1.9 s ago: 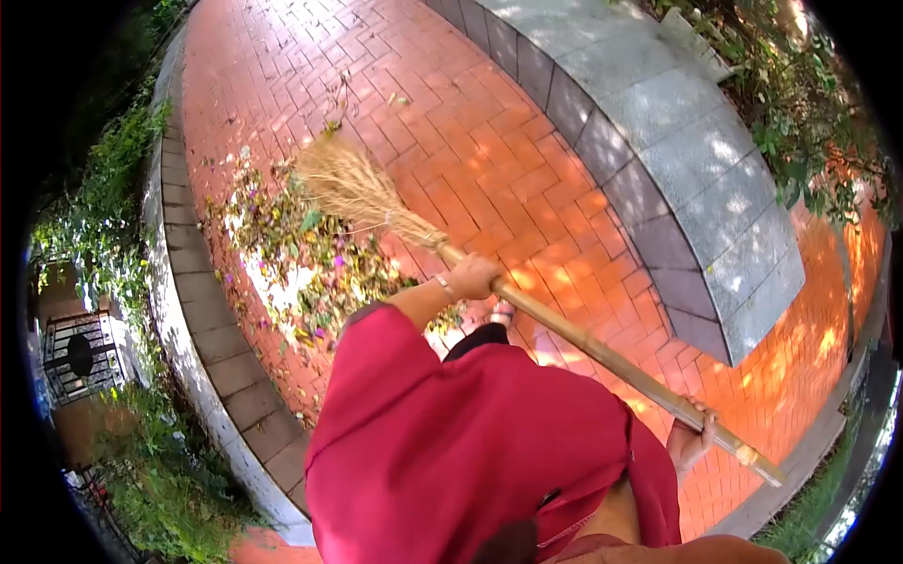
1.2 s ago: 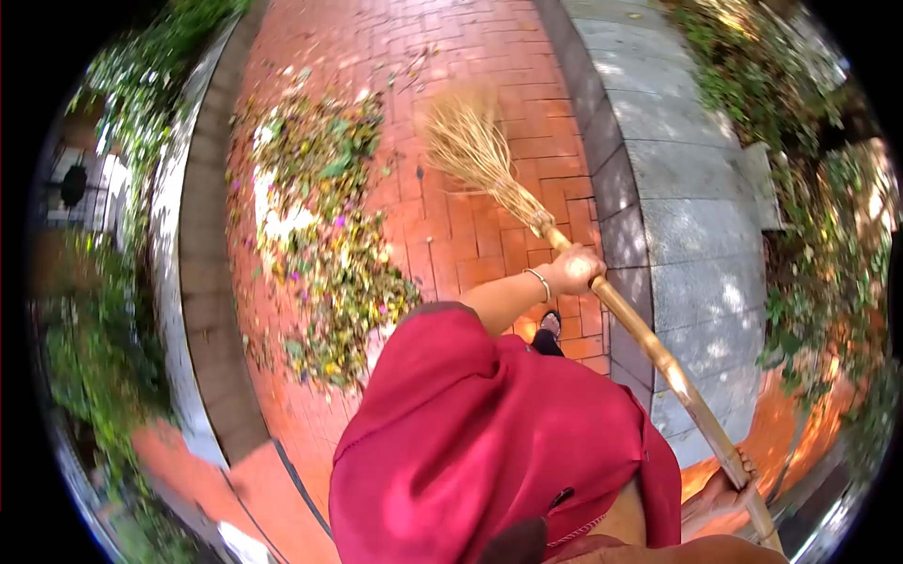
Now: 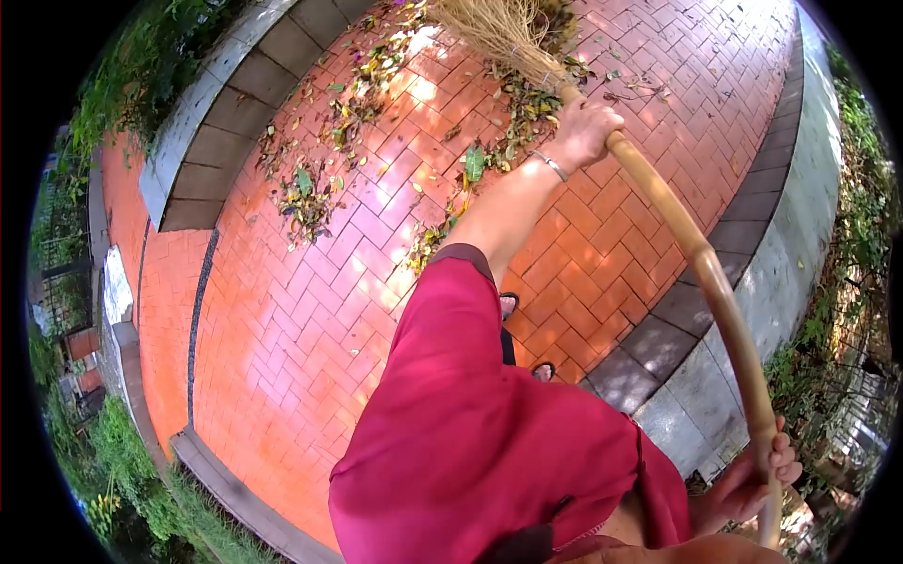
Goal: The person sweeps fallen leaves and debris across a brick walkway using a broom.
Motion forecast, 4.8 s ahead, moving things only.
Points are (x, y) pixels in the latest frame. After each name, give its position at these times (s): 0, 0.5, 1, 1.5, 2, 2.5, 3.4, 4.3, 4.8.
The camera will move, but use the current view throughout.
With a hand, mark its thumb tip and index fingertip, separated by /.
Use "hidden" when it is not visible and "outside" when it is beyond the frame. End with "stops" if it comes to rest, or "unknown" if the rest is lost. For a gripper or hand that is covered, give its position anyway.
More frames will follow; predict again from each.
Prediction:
straw broom with bamboo handle: (614, 141) (564, 396) (717, 290) (461, 448) (407, 229) (373, 137) (337, 24) (279, 162) hidden
pile of fallen leaves: (508, 63) (553, 122) (637, 110) (542, 3) stops
left hand: (611, 135)/(614, 137) (558, 387)/(561, 379) (719, 282)/(725, 279) (465, 418)/(462, 412) (442, 219)/(442, 213) unknown
right hand: (767, 488)/(779, 470) (819, 444)/(819, 433) (777, 558)/(781, 552) (696, 442)/(700, 415) (701, 354)/(708, 333) unknown

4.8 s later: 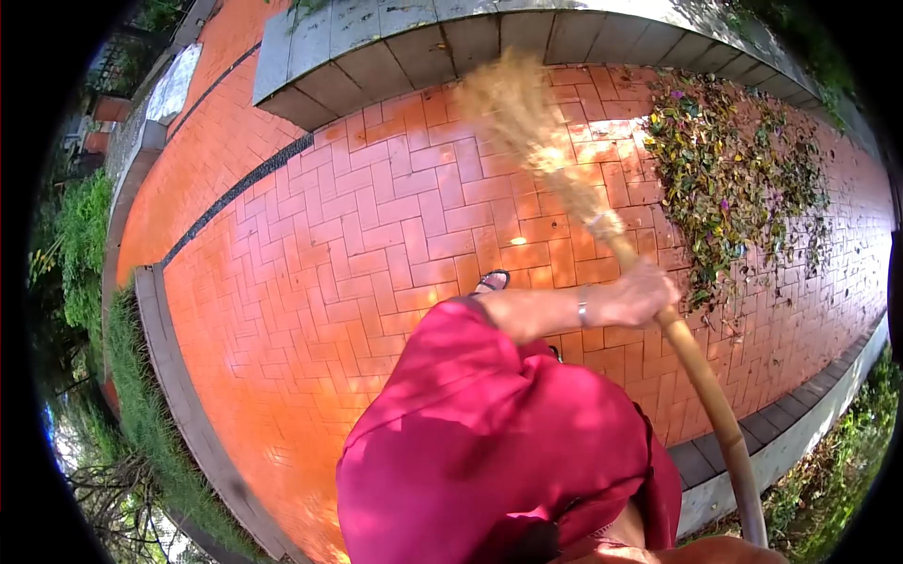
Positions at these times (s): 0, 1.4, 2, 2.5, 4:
straw broom with bamboo handle: hidden (763, 325) (814, 260) (831, 179) (817, 327)
pile of fallen leaves: (727, 176) (727, 176) (727, 176) (844, 162) (854, 231)

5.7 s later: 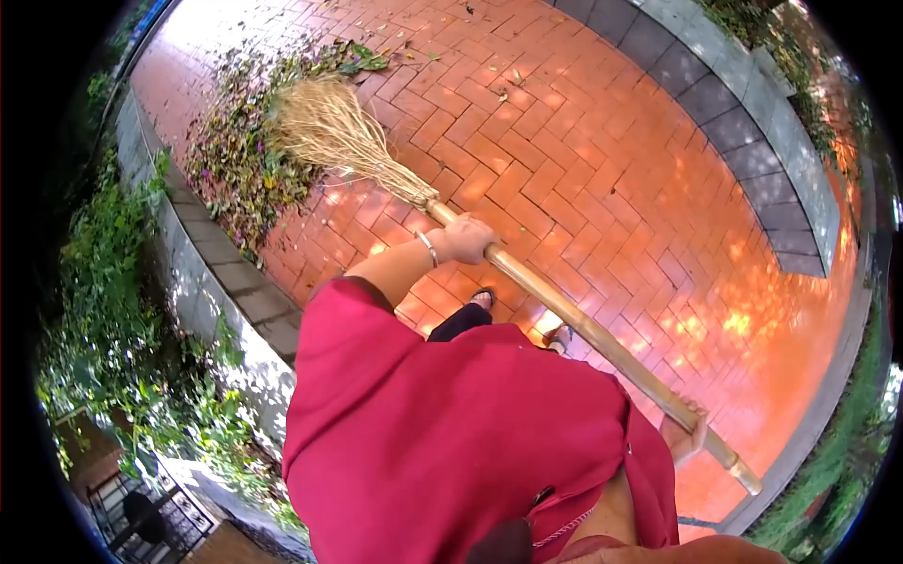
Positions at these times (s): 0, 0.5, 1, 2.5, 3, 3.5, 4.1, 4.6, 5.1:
straw broom with bamboo handle: (480, 243) (670, 254) (590, 159) (495, 44) outside outside outside outside outside
left hand: (485, 259)/(487, 253) (672, 285)/(672, 284) (593, 185)/(595, 181) (507, 72)/(507, 66) outside outside outside outside outside
right hand: (708, 425)/(700, 417) (771, 561)/(776, 544) (752, 407)/(748, 402) (757, 71)/(754, 73) (790, 60)/(783, 68) outside outside unknown

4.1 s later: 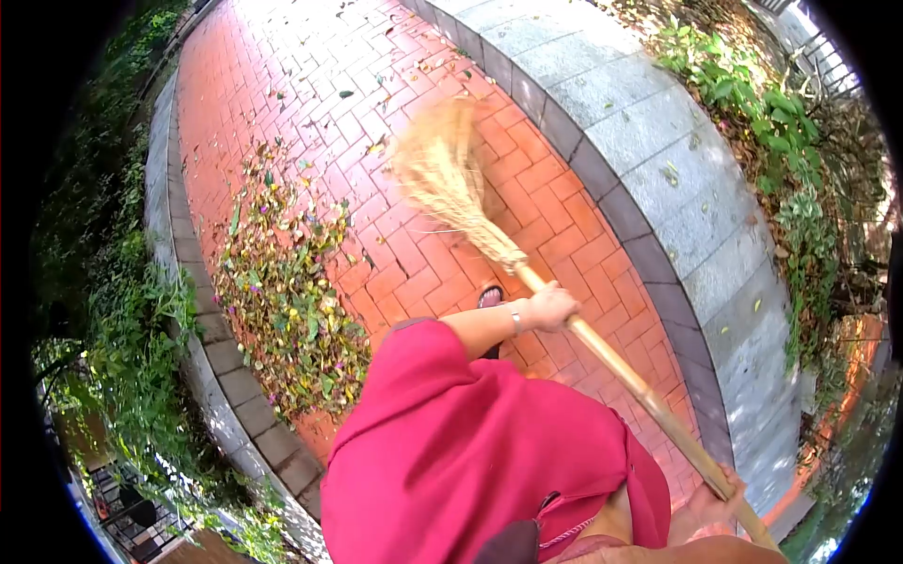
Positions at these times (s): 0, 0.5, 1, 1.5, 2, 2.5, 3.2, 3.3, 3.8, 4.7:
straw broom with bamboo handle: (557, 309) (563, 162) (434, 235) (350, 320) (243, 242) (388, 258) (442, 162) (461, 138) (323, 151) (194, 293)
pile of fallen leaves: (286, 296) (286, 296) (286, 296) (286, 296) (194, 281) (194, 214) (194, 214) (194, 214) (194, 214) (164, 287)
left hand: (569, 322)/(572, 317) (579, 185)/(582, 181) (452, 235)/(449, 230) (391, 311)/(386, 308) (269, 225)/(268, 223) (438, 245)/(430, 236) (472, 158)/(467, 149) (505, 139)/(502, 130) (360, 139)/(352, 139) (226, 261)/(226, 257)
right hand: (743, 489)/(734, 485) (809, 363)/(800, 356) (730, 99)/(728, 104) (371, 114)/(375, 98) (334, 33)/(366, 25) outside unknown

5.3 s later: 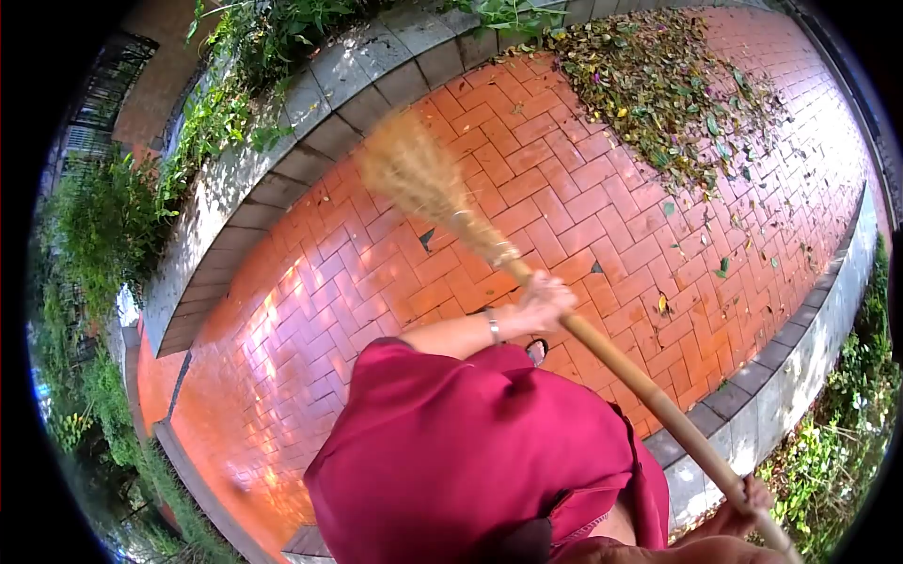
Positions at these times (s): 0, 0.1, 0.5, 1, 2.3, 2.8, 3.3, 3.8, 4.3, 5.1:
straw broom with bamboo handle: (557, 309) (524, 303) (588, 142) (526, 225) (544, 180) (587, 21) (699, 66) (697, 63) (718, 117) (758, 114)
pile of fallen leaves: (656, 96) (656, 96) (656, 96) (656, 96) (656, 96) (656, 96) (656, 96) (677, 2) (693, 19) (728, 54)
left hand: (557, 314)/(563, 310) (525, 309)/(533, 304) (599, 171)/(605, 171) (516, 245)/(517, 241) (555, 189)/(560, 179) (590, 44)/(596, 47) (710, 83)/(713, 81) (687, 112)/(692, 113) (718, 143)/(725, 141) (753, 148)/(756, 147)
right hand: (754, 520)/(754, 510) (748, 487)/(748, 475) (754, 380)/(763, 379) (836, 385)/(828, 375) (855, 330)/(851, 335) (845, 169)/(833, 167) unknown

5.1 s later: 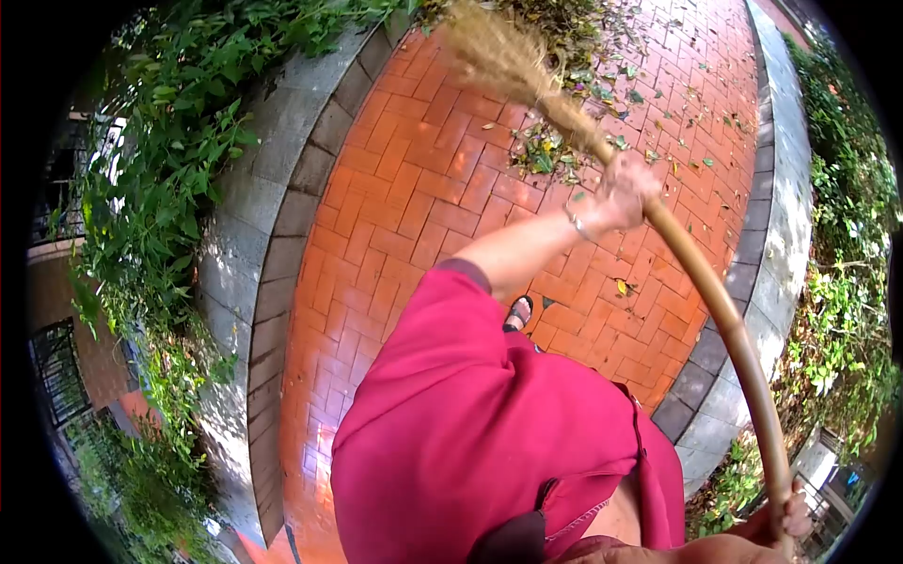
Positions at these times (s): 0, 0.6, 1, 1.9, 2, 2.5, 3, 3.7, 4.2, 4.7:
straw broom with bamboo handle: (638, 190) (707, 215) (622, 163) (483, 416) (475, 429) (531, 240) (467, 288) (463, 432) (671, 163) (685, 350)
pile of fallen leaves: (557, 42) (557, 10) stops
left hand: (643, 201)/(647, 199) (685, 227)/(692, 226) (595, 200)/(603, 198) unknown
right hand: (778, 548)/(780, 538) (772, 519)/(776, 510) (789, 451)/(784, 455) unknown

